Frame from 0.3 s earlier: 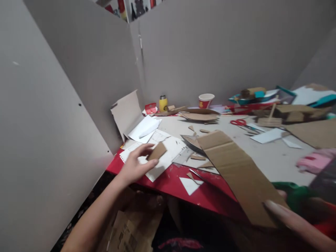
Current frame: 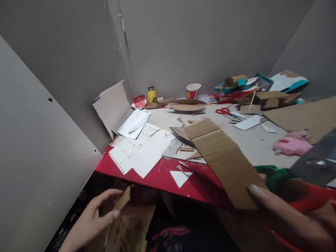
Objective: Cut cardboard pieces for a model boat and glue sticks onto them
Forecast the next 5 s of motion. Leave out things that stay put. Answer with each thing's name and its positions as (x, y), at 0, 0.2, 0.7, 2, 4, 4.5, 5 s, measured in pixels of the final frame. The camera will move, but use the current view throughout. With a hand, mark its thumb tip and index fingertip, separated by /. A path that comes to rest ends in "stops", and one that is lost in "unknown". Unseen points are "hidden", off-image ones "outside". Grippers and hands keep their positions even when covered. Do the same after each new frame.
large scissors with red and green handles: hidden (294, 181) (249, 192) (240, 191) (219, 186) (259, 168) (256, 148)
creased cardboard strip: hidden (216, 163) (191, 172) (185, 162) (186, 167) (169, 148) (154, 154)
small cardboard offcut: (123, 200) (128, 215) hidden hidden hidden hidden hidden
left hand: (118, 210)/(122, 191) (118, 208)/(120, 192) (187, 166)/(190, 170) (181, 156)/(174, 159) (186, 154)/(183, 160) (160, 143)/(162, 145) (156, 143)/(154, 139)

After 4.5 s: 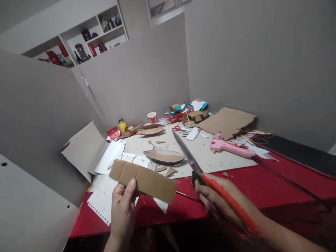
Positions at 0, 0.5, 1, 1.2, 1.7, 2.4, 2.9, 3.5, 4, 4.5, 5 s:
large scissors with red and green handles: (202, 176) (203, 158) (203, 147) (200, 148) (196, 150) (206, 144) stops
creased cardboard strip: (143, 181) (133, 191) (133, 186) (130, 186) (134, 174) (148, 166) (161, 158) (157, 142) (159, 147) (160, 150) (160, 151)
left hand: (134, 179)/(137, 179) (131, 179)/(131, 174) (128, 176)/(130, 171) (128, 175)/(127, 166) (134, 163)/(133, 156) (151, 155)/(146, 149) (157, 164)/(155, 162) (155, 145)/(153, 143) (156, 150)/(155, 150) (156, 154)/(155, 155) (153, 156)/(156, 150)

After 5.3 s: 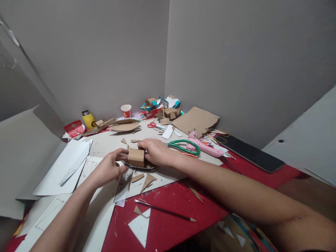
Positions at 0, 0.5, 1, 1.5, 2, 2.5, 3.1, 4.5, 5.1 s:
cardboard boat hull: (142, 166) (143, 166) (143, 165) (131, 148) (130, 147) (145, 166) (145, 167) stops
left hand: (128, 170)/(131, 156) (138, 170)/(140, 163) (138, 168)/(139, 163) (126, 160)/(133, 158) (125, 160)/(132, 157) (139, 170)/(143, 161) (139, 171)/(141, 166) stops
right hand: (146, 153)/(141, 153) (145, 153)/(139, 152) (147, 154)/(140, 150) (144, 144)/(138, 142) (144, 145)/(137, 141) (149, 157)/(145, 156) stops

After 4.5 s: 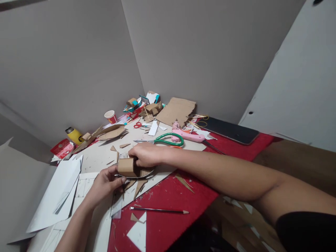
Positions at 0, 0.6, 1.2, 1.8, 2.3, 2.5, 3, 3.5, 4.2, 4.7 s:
left hand: (128, 179)/(129, 172) (130, 180)/(130, 173) (131, 182)/(131, 172) (131, 183)/(131, 172) (131, 182)/(131, 174) (131, 182)/(131, 173) (126, 182)/(128, 173) (123, 182)/(127, 173) (93, 165)/(94, 166) (96, 166)/(96, 170)
right hand: (137, 163)/(133, 162) (138, 162)/(131, 160) (138, 164)/(130, 161) (136, 165)/(131, 162) (137, 165)/(131, 162) (137, 166)/(132, 162) (136, 163)/(129, 162) (137, 167)/(131, 163) (142, 168)/(139, 163) (142, 168)/(139, 165)

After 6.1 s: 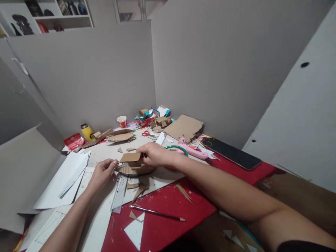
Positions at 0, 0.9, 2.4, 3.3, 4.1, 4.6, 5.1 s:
creased cardboard strip: (131, 159) (119, 172) (120, 174) (129, 154) (133, 156) (136, 158) (136, 163)
left hand: (119, 162)/(118, 168) (110, 173)/(114, 163) (112, 173)/(113, 165) (126, 157)/(127, 153) (132, 158)/(132, 153) (134, 160)/(137, 153) (134, 164)/(138, 157)
right hand: (139, 161)/(136, 160) (135, 163)/(135, 165) (130, 185)/(129, 182) (137, 161)/(137, 160) (142, 161)/(133, 143) (144, 163)/(131, 148) (144, 167)/(131, 155)

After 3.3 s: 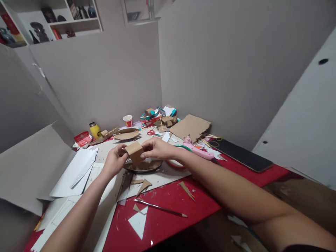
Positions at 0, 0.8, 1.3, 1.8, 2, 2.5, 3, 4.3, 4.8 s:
creased cardboard strip: (134, 151) (138, 154) (141, 155) (140, 160) (140, 161) (141, 164) stops
left hand: (132, 154)/(132, 150) (137, 155)/(138, 151) (139, 157)/(142, 150) (139, 160)/(143, 155) (136, 162)/(142, 155) (138, 163)/(143, 160) (138, 163)/(142, 160) (137, 162)/(140, 159) (137, 162)/(139, 157)
right hand: (142, 157)/(141, 157) (146, 158)/(138, 141) (148, 160)/(136, 145) (149, 164)/(136, 152) (149, 165)/(137, 154) (148, 169)/(140, 162) (148, 168)/(139, 159) (151, 166)/(137, 157) (152, 164)/(139, 156)

